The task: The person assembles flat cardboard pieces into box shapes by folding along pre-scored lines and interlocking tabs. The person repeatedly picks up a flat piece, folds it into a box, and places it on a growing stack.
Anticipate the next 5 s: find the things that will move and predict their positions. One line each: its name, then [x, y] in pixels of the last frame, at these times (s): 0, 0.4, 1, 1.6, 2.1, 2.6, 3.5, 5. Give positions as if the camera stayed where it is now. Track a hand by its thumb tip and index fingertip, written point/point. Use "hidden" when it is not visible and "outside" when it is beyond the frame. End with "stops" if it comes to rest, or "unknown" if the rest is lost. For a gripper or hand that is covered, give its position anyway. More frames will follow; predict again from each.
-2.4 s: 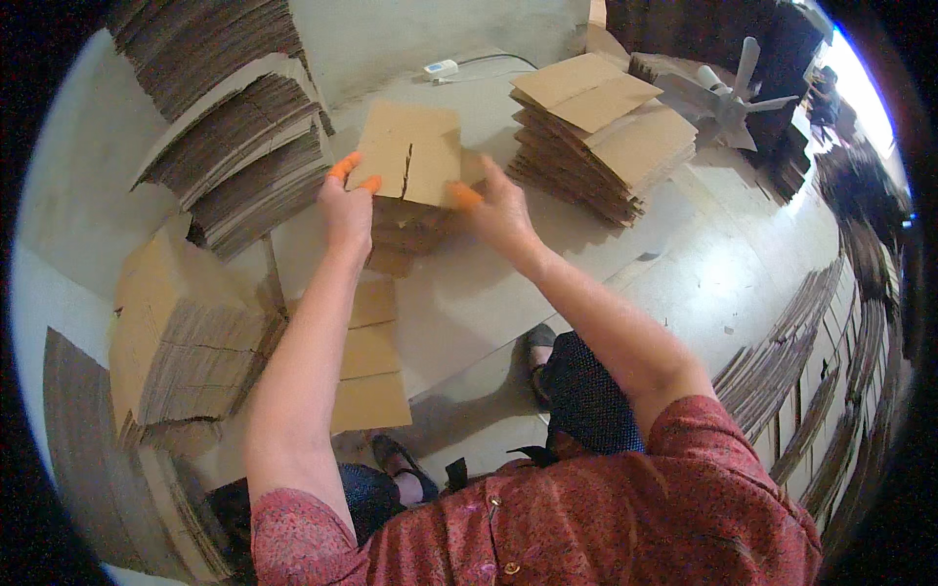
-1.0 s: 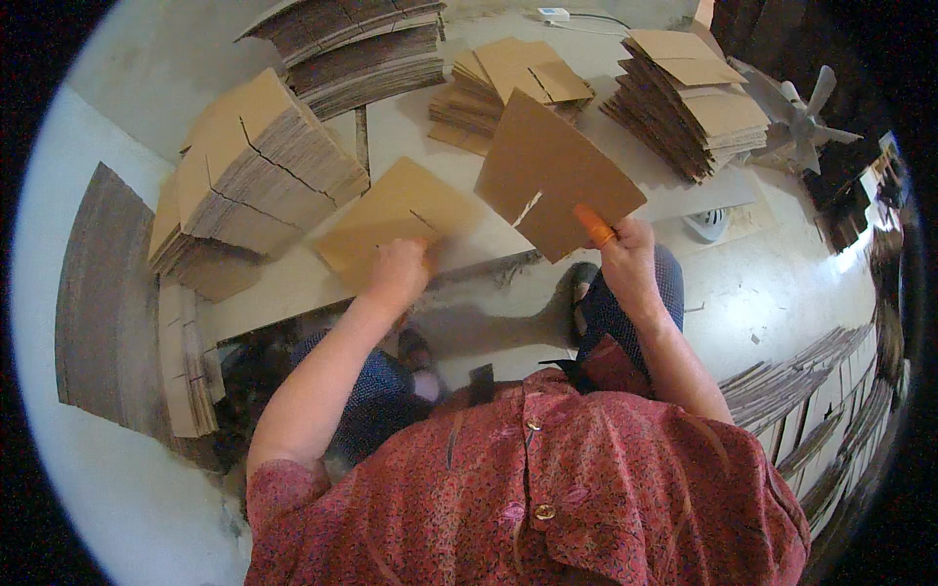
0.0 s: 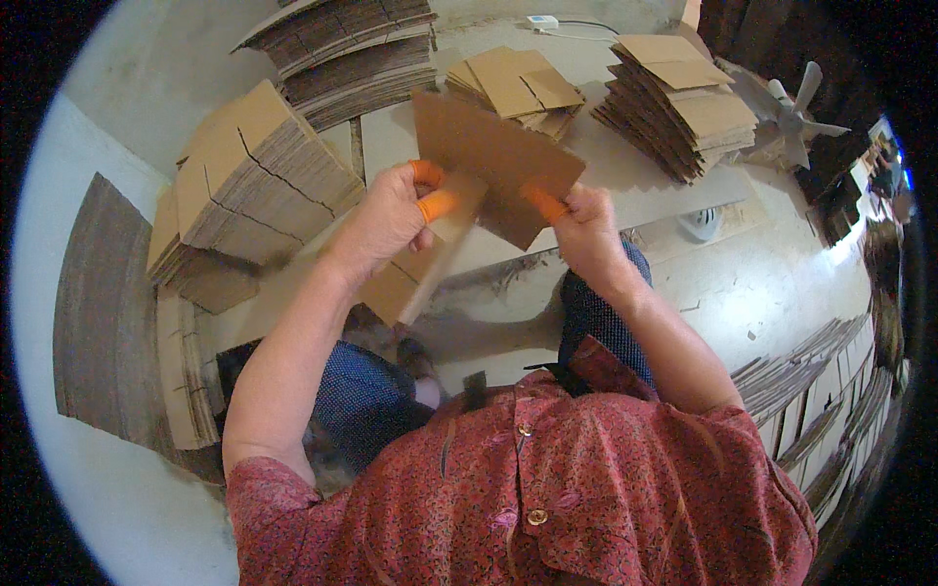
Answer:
single-slot cardboard sheet: [495, 164] [494, 188] [459, 164] [469, 161] [475, 178] [445, 162] [461, 158] hidden
double-slot cardboard sheet: [428, 256] [435, 214] [418, 201] [427, 200] [418, 208] [395, 196] [416, 191] [425, 220]
single-slot cardboard sheet: [516, 79] [516, 79] [515, 81] [529, 48] [514, 91] [519, 8] [498, 34] [469, 154]
left hand: [450, 194]/[445, 187] [429, 284]/[415, 237] [422, 257]/[412, 239] [426, 249]/[419, 231] [427, 244]/[415, 225] [404, 244]/[392, 231] [414, 246]/[405, 232] [439, 236]/[429, 224]
right hand: [530, 198]/[525, 193] [511, 198]/[518, 202] [545, 96]/[576, 90] [583, 52]/[589, 65] [575, 89]/[562, 91] [564, 40]/[567, 30] [544, 33]/[540, 22] [508, 202]/[500, 190]

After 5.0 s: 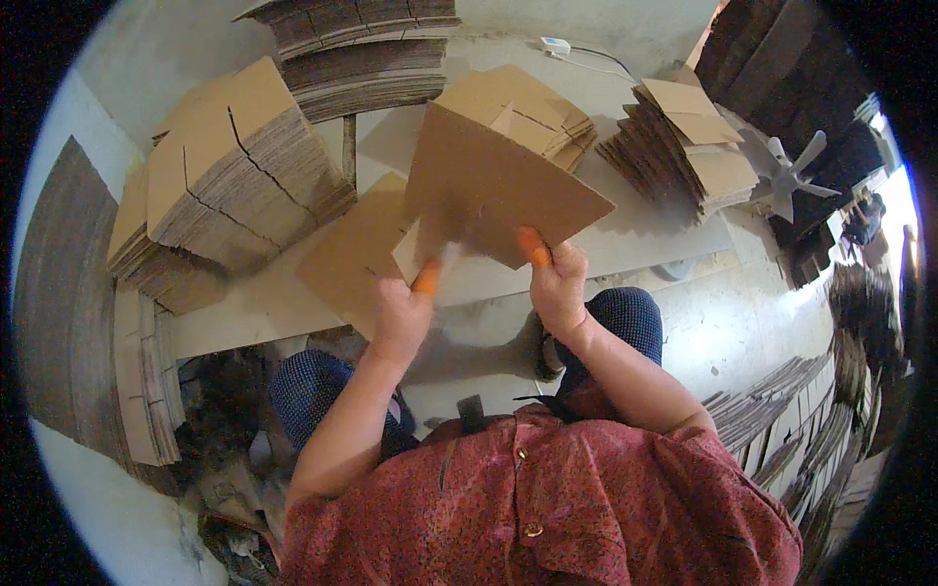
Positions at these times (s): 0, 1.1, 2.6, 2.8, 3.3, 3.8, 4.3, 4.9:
double-slot cardboard sheet: [428, 246] [506, 221] hidden hidden hidden hidden hidden hidden
single-slot cardboard sheet: [498, 188] [517, 246] hidden hidden hidden hidden hidden hidden
stack of flattened cardboard dividers: [683, 149] [683, 149] [683, 149] [683, 149] [690, 141] [651, 102] [617, 74] [599, 57]
single-slot cardboard sheet: hidden [499, 107] [499, 107] [499, 107] [494, 117] [472, 123] [476, 122] [464, 132]
left hand: [443, 267]/[432, 252] [511, 314]/[478, 221] [514, 292]/[515, 274] [554, 195]/[551, 169] [572, 169]/[579, 120] [547, 174]/[552, 127] [547, 181]/[551, 123] [496, 203]/[500, 146]
right hand: [525, 241]/[518, 227] [588, 208]/[596, 177] [735, 175]/[751, 164] [745, 213]/[729, 232] [729, 195]/[703, 198] [689, 144]/[668, 145] [644, 98]/[629, 106] [619, 65]/[609, 82]

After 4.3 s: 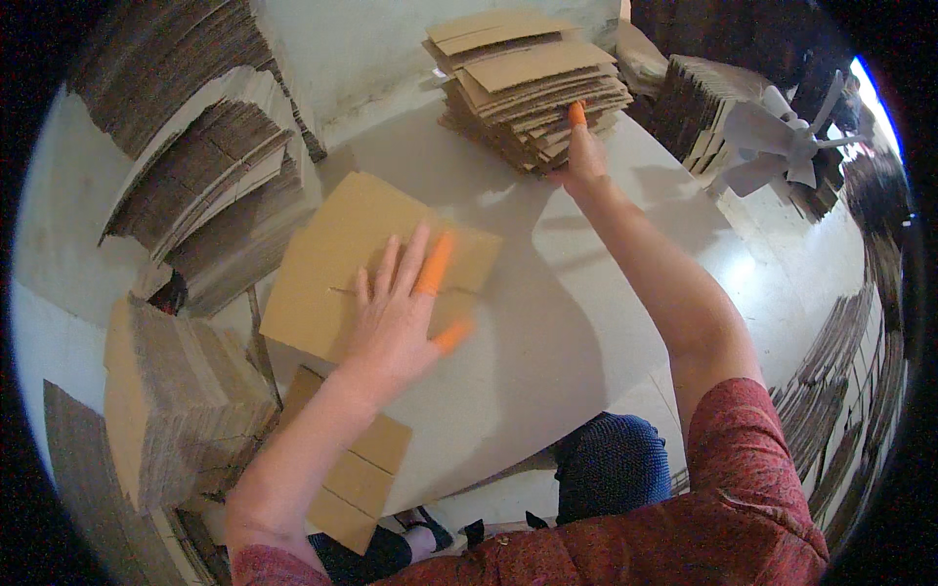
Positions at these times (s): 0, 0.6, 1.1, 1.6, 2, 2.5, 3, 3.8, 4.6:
stack of flattened cardboard dividers: [525, 91] [499, 71] [487, 72] [471, 67] stops
single-slot cardboard sheet: [340, 286] [342, 292] [345, 300] [371, 349] [508, 400] [483, 466] [418, 527] [408, 465] [369, 419]
double-slot cardboard sheet: [358, 472] [358, 472] [358, 472] [358, 472] [358, 472] [322, 443] [322, 508] [376, 564] [339, 510]
left hand: [460, 328]/[437, 241] [402, 388]/[376, 315] [362, 385]/[354, 326] [354, 421]/[357, 388] [409, 504]/[369, 469] [372, 477]/[346, 461] [314, 472]/[313, 466] [378, 528]/[384, 514] [348, 542]/[335, 527]
right hand: [577, 105]/[564, 119] [528, 70]/[528, 95] [520, 63]/[507, 79] [534, 240]/[502, 276] [593, 411]/[588, 403] [519, 470]/[522, 451] [494, 543]/[489, 530] [461, 500]/[473, 488] [398, 268]/[443, 199]

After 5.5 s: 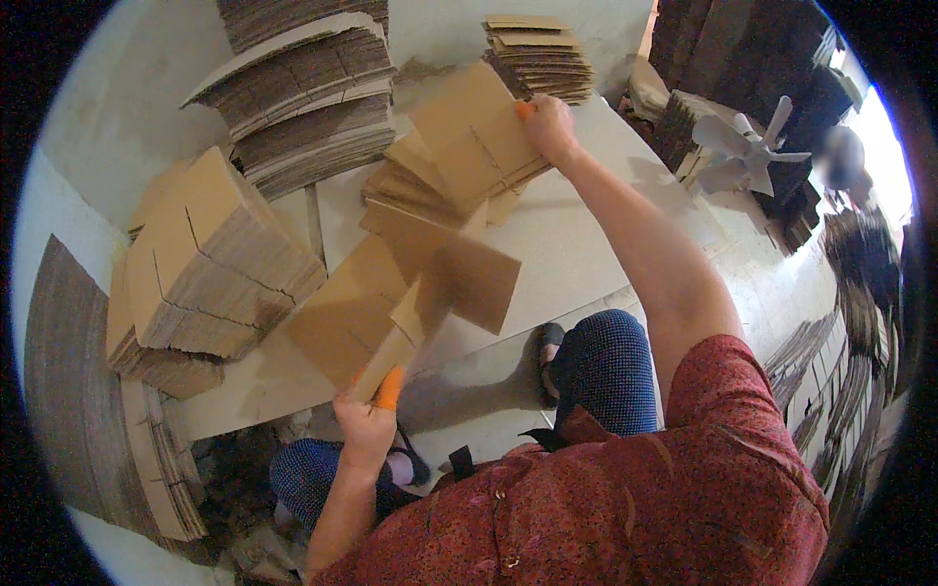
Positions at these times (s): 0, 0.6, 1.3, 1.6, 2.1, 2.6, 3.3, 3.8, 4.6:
single-slot cardboard sheet: [447, 261] [381, 245] [414, 250] [425, 246] [422, 238] hidden hidden hidden [437, 242]
double-slot cardboard sheet: [410, 315] [361, 298] [380, 311] [384, 312] [370, 321] [395, 329] [404, 330] [400, 343] [398, 327]
single-slot cardboard sheet: [476, 129] [479, 132] [437, 140] [458, 109] [583, 61] [470, 183] [464, 206] [437, 261] [420, 329]
left hand: [399, 372]/[393, 358] [348, 367]/[339, 353] [371, 366]/[366, 352] [377, 356]/[371, 341] [387, 344]/[375, 326] [395, 335]/[381, 321] [409, 341]/[397, 324] [409, 336]/[397, 318] [396, 383]/[388, 295]
right hand: [517, 108]/[530, 115] [505, 116]/[505, 119] [464, 154]/[468, 146] [491, 120]/[488, 120] [657, 113]/[658, 79] [555, 251]/[552, 242] [538, 268]/[541, 250] [500, 302]/[505, 302] [532, 227]/[529, 193]

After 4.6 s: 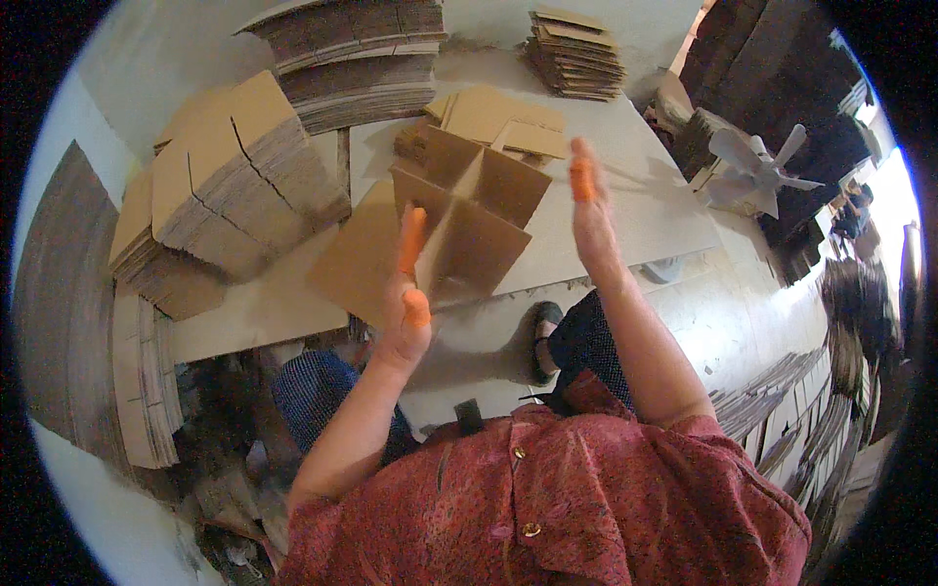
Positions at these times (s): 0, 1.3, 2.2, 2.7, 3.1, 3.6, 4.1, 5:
single-slot cardboard sheet: [481, 173] [616, 159] stops
double-slot cardboard sheet: [447, 223] [632, 181] stops
single-slot cardboard sheet: [462, 234] [645, 201] [643, 209] stops
single-slot cardboard sheet: [506, 117] [506, 117] [499, 121] [496, 134] [508, 129] [530, 200] [543, 195] [522, 184]
double-slot cardboard sheet: [356, 261] [356, 261] [356, 261] [356, 261] [356, 261] [394, 255] [381, 263] [439, 285]
left hand: [426, 289]/[424, 217] [480, 273]/[478, 253] [487, 161]/[486, 125] [495, 139]/[493, 130] [495, 133]/[502, 121] [445, 309]/[418, 260] [410, 294]/[397, 290] [455, 238]/[450, 236]
right hand: [564, 177]/[561, 155] [594, 188]/[600, 178] [559, 179]/[546, 179] [569, 176]/[550, 183] [576, 168]/[546, 178] [552, 217]/[545, 211] [559, 230]/[551, 220] [537, 236]/[532, 226]

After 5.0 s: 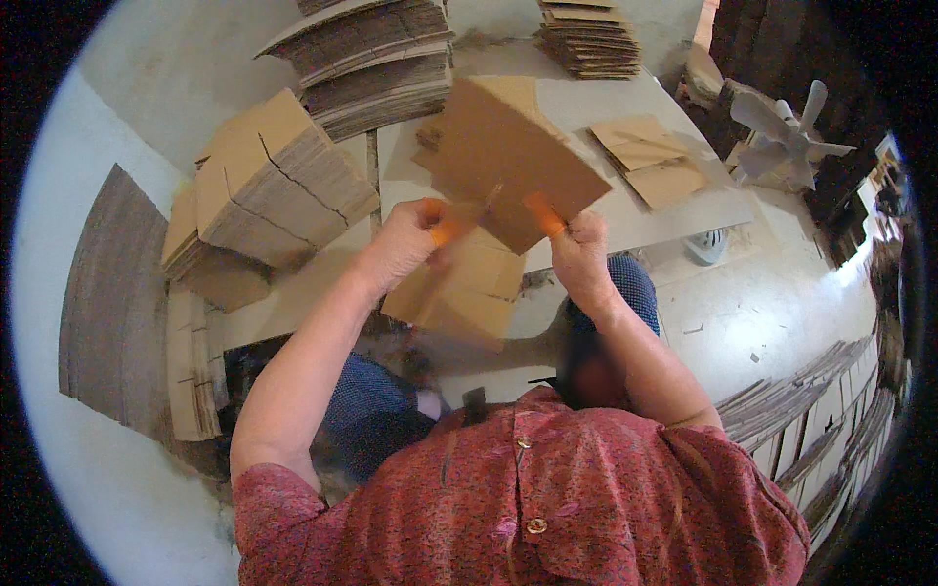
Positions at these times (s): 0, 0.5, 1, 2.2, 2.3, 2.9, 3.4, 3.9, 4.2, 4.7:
single-slot cardboard sheet: [516, 164] [521, 179] [525, 168] [492, 201] [509, 200] [516, 227] [523, 230] [528, 175] [530, 141] [529, 127]
double-slot cardboard sheet: [440, 264] [466, 274] [465, 279] [459, 235] [471, 228] [468, 241] [476, 241] [471, 247] [484, 243] [494, 251]
single-slot cardboard sheet: [506, 91] [506, 91] [506, 91] [499, 106] [529, 92] [493, 80] [510, 94] [501, 171] [502, 184] [502, 182]
left hand: [460, 221]/[459, 220] [441, 276]/[435, 242] [453, 309]/[432, 256] [452, 282]/[448, 266] [461, 278]/[457, 261] [472, 269]/[456, 248] [475, 262]/[463, 249] [478, 265]/[471, 257] [481, 263]/[478, 249] [488, 270]/[489, 248]
right hand: [537, 213]/[532, 205] [545, 222]/[542, 216] [543, 208]/[545, 216] [527, 114]/[542, 109] [562, 103]/[567, 97] [566, 172]/[570, 150] [562, 187]/[563, 165] [546, 233]/[542, 220] [542, 235]/[540, 227] [540, 231]/[537, 213]

